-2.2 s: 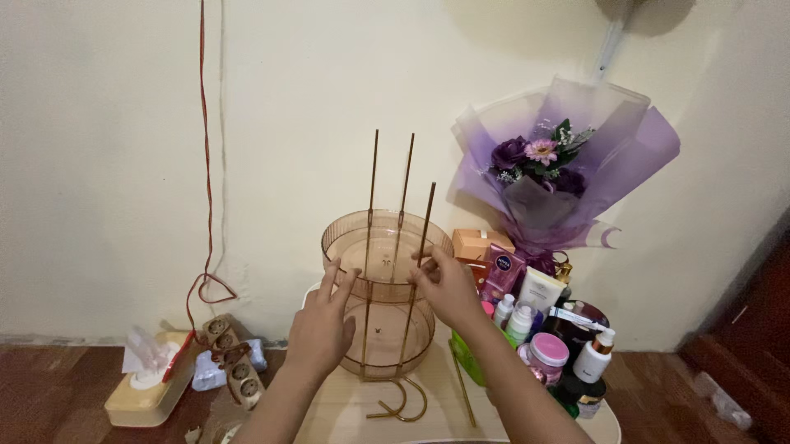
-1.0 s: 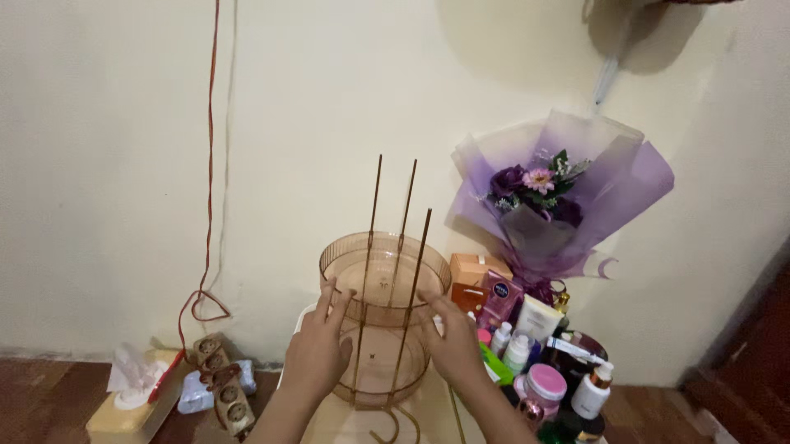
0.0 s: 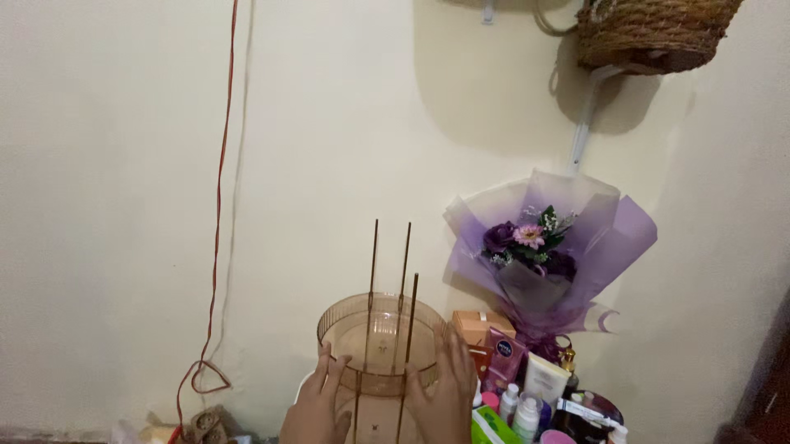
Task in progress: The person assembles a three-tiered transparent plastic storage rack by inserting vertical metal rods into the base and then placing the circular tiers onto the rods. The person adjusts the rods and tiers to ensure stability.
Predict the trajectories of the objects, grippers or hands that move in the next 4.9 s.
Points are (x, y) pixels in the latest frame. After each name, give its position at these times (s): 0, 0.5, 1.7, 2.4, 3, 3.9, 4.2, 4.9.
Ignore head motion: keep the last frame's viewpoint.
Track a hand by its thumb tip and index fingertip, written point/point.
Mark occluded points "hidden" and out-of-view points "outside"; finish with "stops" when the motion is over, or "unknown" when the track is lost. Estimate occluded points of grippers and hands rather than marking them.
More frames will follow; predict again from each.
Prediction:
tiered transparent plastic rack with gold rods: (381, 368) (381, 378) (378, 388) stops
straight gold metal rod: outside outside outside outside outside outside (453, 440) (466, 360)
left hand: (350, 415)/(349, 353) (349, 418)/(348, 353) (345, 430)/(348, 356) (346, 430)/(349, 358) (349, 431)/(349, 359) (345, 428)/(347, 355) (346, 425)/(347, 356) (346, 387)/(351, 370)
right hand: (413, 367)/(438, 330) (402, 374)/(408, 369) (483, 395)/(493, 360) outside outside outside (453, 420)/(452, 438) (457, 378)/(460, 368)

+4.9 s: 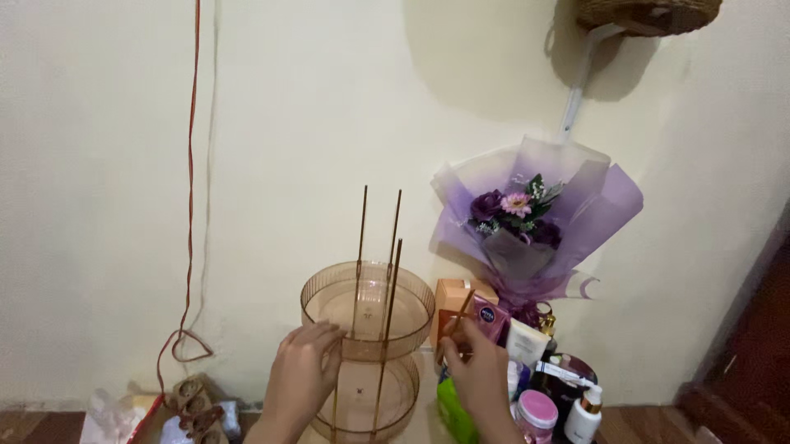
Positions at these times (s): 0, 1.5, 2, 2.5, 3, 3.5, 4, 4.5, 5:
straight gold metal rod: (458, 321) (457, 321) (461, 326) (479, 327) (476, 323) (458, 315) (470, 286) (461, 279) (448, 281)
left hand: (337, 348)/(342, 332) (338, 347)/(341, 336) (359, 352)/(363, 347) (360, 355)/(362, 322) (378, 372)/(383, 340) (339, 370)/(339, 319) (351, 378)/(350, 331) (352, 368)/(338, 323) (361, 361)/(337, 322)
right hand: (447, 339)/(450, 329) (439, 342)/(442, 322) (444, 335)/(449, 326) (465, 335)/(469, 324) (459, 332)/(463, 321) (448, 329)/(451, 326) (456, 296)/(460, 291) (448, 291)/(452, 289) (438, 298)/(440, 298)

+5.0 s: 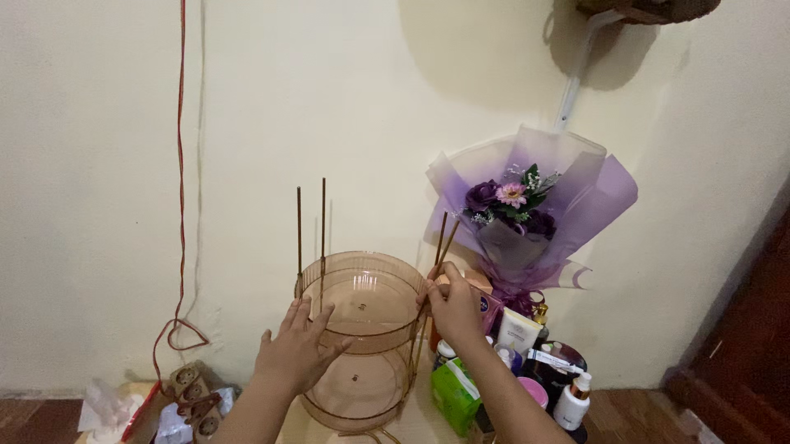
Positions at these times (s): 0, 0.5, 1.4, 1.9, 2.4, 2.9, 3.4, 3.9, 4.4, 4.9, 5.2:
straight gold metal rod: (437, 265) (424, 269) (421, 270) (423, 270) (422, 269) (422, 271) (424, 271) (421, 273) (403, 285) (338, 281) (340, 280)
left hand: (351, 345)/(327, 307) (351, 337)/(323, 320) (353, 335)/(323, 322) (354, 336)/(322, 318) (354, 336)/(322, 318) (353, 337)/(322, 322) (354, 337)/(321, 317) (350, 338)/(321, 320) (318, 322)/(301, 292) (329, 327)/(337, 316) (329, 328)/(334, 320)
right hand: (428, 282)/(429, 282) (420, 280)/(423, 283) (414, 285)/(418, 275) (412, 281)/(423, 278) (418, 273)/(427, 273) (418, 278)/(425, 275) (420, 278)/(426, 277) (418, 280)/(422, 277) (461, 285)/(461, 281) (402, 345)/(387, 324) (407, 341)/(387, 325)

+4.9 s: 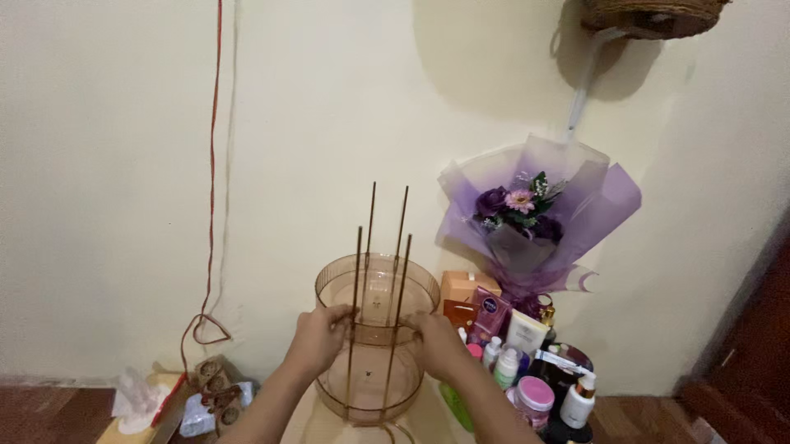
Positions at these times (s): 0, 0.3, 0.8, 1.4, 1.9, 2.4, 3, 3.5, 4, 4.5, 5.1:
tiered transparent plastic rack with gold rods: (374, 333) (372, 333) (375, 331) (371, 333) (373, 332) (372, 331) (371, 333) (371, 332) (370, 332) (363, 341) (327, 336)
straight gold metal rod: (357, 276) (358, 275) (361, 273) (363, 274) (360, 272) (355, 270) (358, 273) (358, 274) (359, 275) (364, 258) (380, 262)
left hand: (348, 317)/(356, 308) (348, 319)/(353, 312) (354, 316)/(353, 311) (358, 317)/(358, 315) (357, 316)/(356, 314) (351, 313)/(351, 312) (361, 318)/(349, 312) (360, 305)/(348, 311) (343, 336)/(348, 321) (327, 327)/(340, 301) (331, 385)/(308, 316)
right hand: (415, 337)/(401, 317) (419, 333)/(401, 318) (396, 326)/(405, 317) (395, 319)/(406, 320) (410, 332)/(416, 307) (428, 351)/(419, 310) (425, 352)/(419, 309) (424, 351)/(420, 310) (419, 355)/(418, 312) (390, 351)/(405, 338) (367, 346)/(386, 345)

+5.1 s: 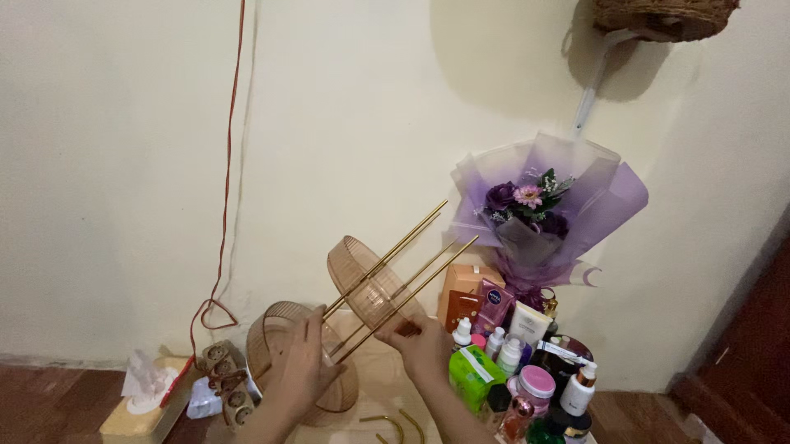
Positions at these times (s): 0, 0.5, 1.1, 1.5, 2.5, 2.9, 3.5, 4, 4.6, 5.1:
tiered transparent plastic rack with gold rods: (339, 323) (321, 331) (321, 330) (311, 330) (320, 313) (338, 323) (362, 328) (357, 331) (352, 332) (342, 327)
straight gold metal rod: (393, 253) (395, 250) (386, 257) (385, 270) (386, 269) (440, 298) (462, 287) (462, 283) (457, 282) (406, 256)
left hand: (343, 370)/(321, 302) (316, 368)/(309, 306) (303, 379)/(297, 318) (284, 378)/(284, 326) (298, 344)/(292, 314) (319, 347)/(310, 319) (349, 369)/(354, 317) (343, 364)/(352, 311) (340, 365)/(348, 313) (331, 361)/(327, 307)
right hand: (379, 334)/(397, 334) (382, 341)/(387, 335) (431, 347)/(436, 333) (488, 293)/(495, 287) (528, 241)/(523, 225) (508, 246)/(510, 205) (448, 349)/(447, 333) (423, 344)/(418, 337) (430, 347)/(425, 328) (488, 294)/(488, 273)

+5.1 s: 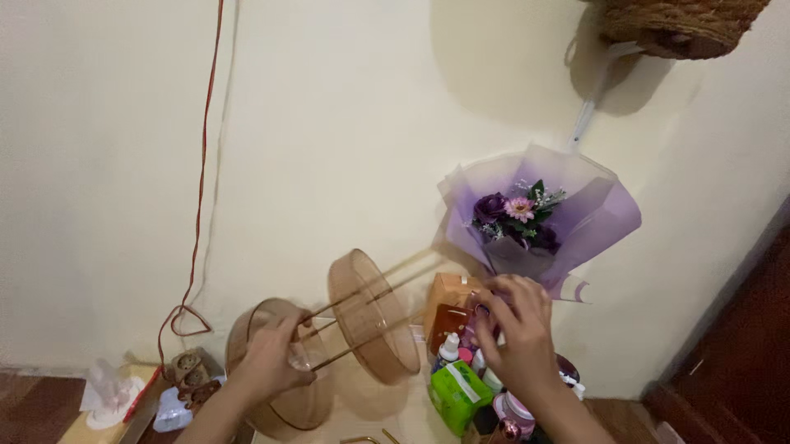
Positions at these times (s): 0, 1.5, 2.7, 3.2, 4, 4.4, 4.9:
tiered transparent plastic rack with gold rods: (326, 342) (356, 328) stops
straight gold metal rod: (395, 268) (304, 254) (355, 283) (358, 284) (354, 281) (361, 281) (354, 280)
left hand: (313, 378)/(310, 320) (327, 369)/(276, 344) (354, 310)/(353, 304) (356, 314)/(353, 314) (353, 312)/(349, 316) (359, 311)/(354, 314) (352, 310)/(349, 313)
right hand: (481, 316)/(482, 295) (443, 370)/(438, 343) (396, 341)/(395, 319) (397, 334)/(395, 310) (388, 308)/(388, 311) (391, 298)/(405, 304) (392, 304)/(399, 304)

